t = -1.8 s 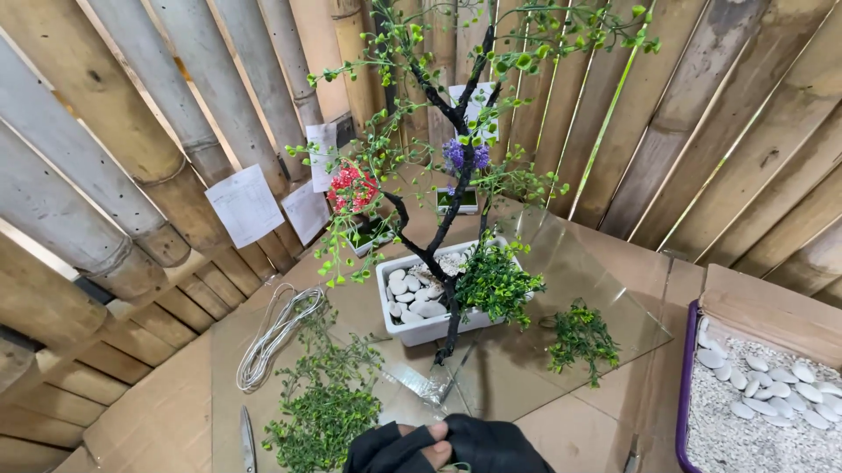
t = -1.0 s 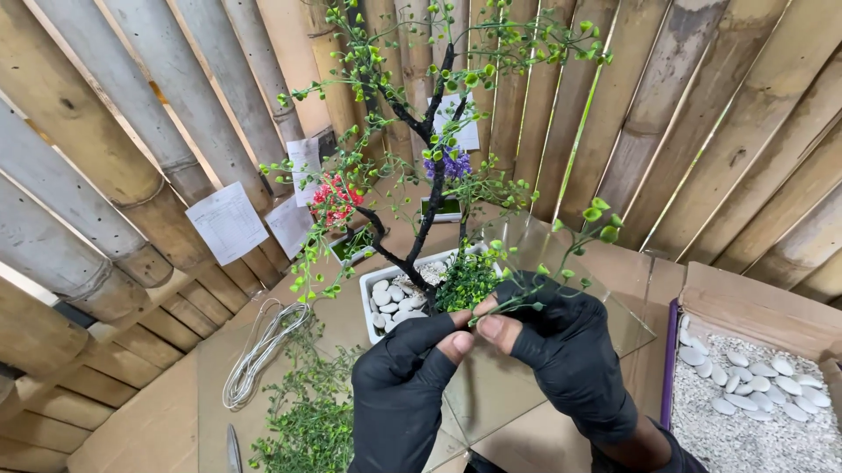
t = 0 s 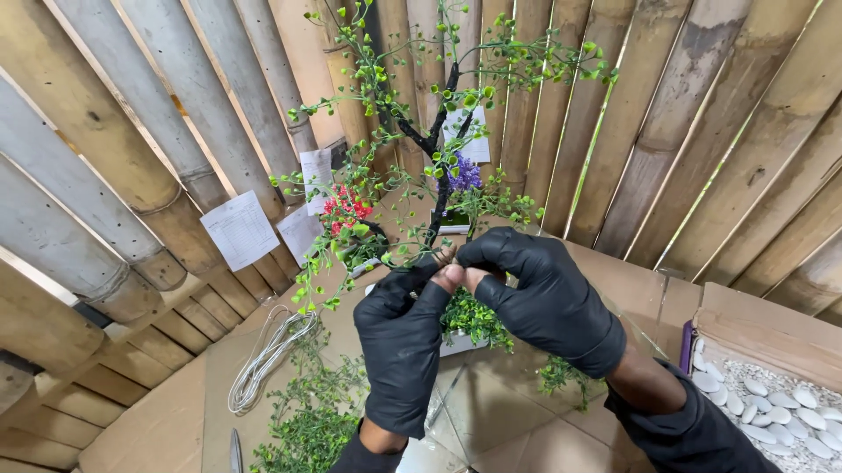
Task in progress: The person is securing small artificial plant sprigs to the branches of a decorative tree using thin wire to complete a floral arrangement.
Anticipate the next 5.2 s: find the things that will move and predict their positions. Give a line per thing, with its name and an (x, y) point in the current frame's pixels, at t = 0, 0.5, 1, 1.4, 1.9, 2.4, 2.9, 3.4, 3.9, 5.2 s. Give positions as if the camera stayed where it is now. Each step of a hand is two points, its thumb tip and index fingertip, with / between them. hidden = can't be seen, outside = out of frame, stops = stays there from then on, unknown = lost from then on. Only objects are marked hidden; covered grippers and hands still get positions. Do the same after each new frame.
green plastic sprig with round leaves: (399, 247) (428, 193) (442, 172) stops
left hand: (454, 271)/(447, 259) (460, 220)/(444, 211) (446, 191)/(439, 191) (426, 180)/(420, 183) (445, 190)/(441, 190) (432, 187)/(426, 189) (424, 172)/(416, 176) stops
right hand: (462, 270)/(457, 267) (454, 229)/(457, 216) (450, 207)/(454, 194) (474, 178)/(473, 166) (451, 197)/(451, 186) (442, 194)/(449, 182) (463, 180)/(464, 167) (448, 184)/(446, 174) stops

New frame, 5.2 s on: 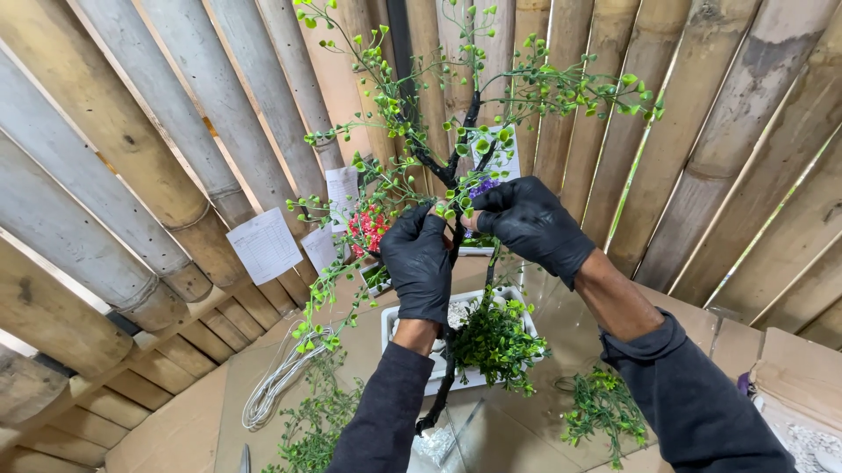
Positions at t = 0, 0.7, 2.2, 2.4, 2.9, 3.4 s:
green plastic sprig with round leaves: (455, 201) (456, 201) (455, 207) (455, 206) (458, 200) (470, 221)
left hand: (441, 202)/(438, 203) (440, 211)/(442, 214) (446, 212)/(449, 214) (448, 210)/(450, 212) (454, 211)/(448, 209) (445, 295)/(447, 273)
right hand: (471, 214)/(467, 201) (466, 211)/(467, 202) (469, 212)/(472, 204) (469, 213)/(470, 205) (464, 213)/(464, 202) (504, 237)/(505, 214)

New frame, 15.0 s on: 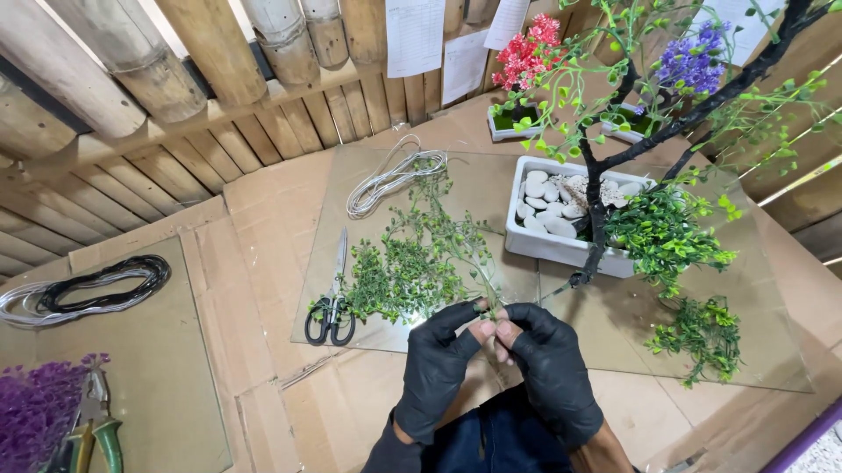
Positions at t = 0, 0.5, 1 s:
thin green plastic sprig with small leaves: (474, 263) (478, 292) (481, 315)
left hand: (489, 326)/(487, 302) (488, 326)/(488, 306) (458, 290)/(462, 276)
right hand: (500, 326)/(495, 318) (499, 332)/(494, 329) (502, 344)/(497, 340)

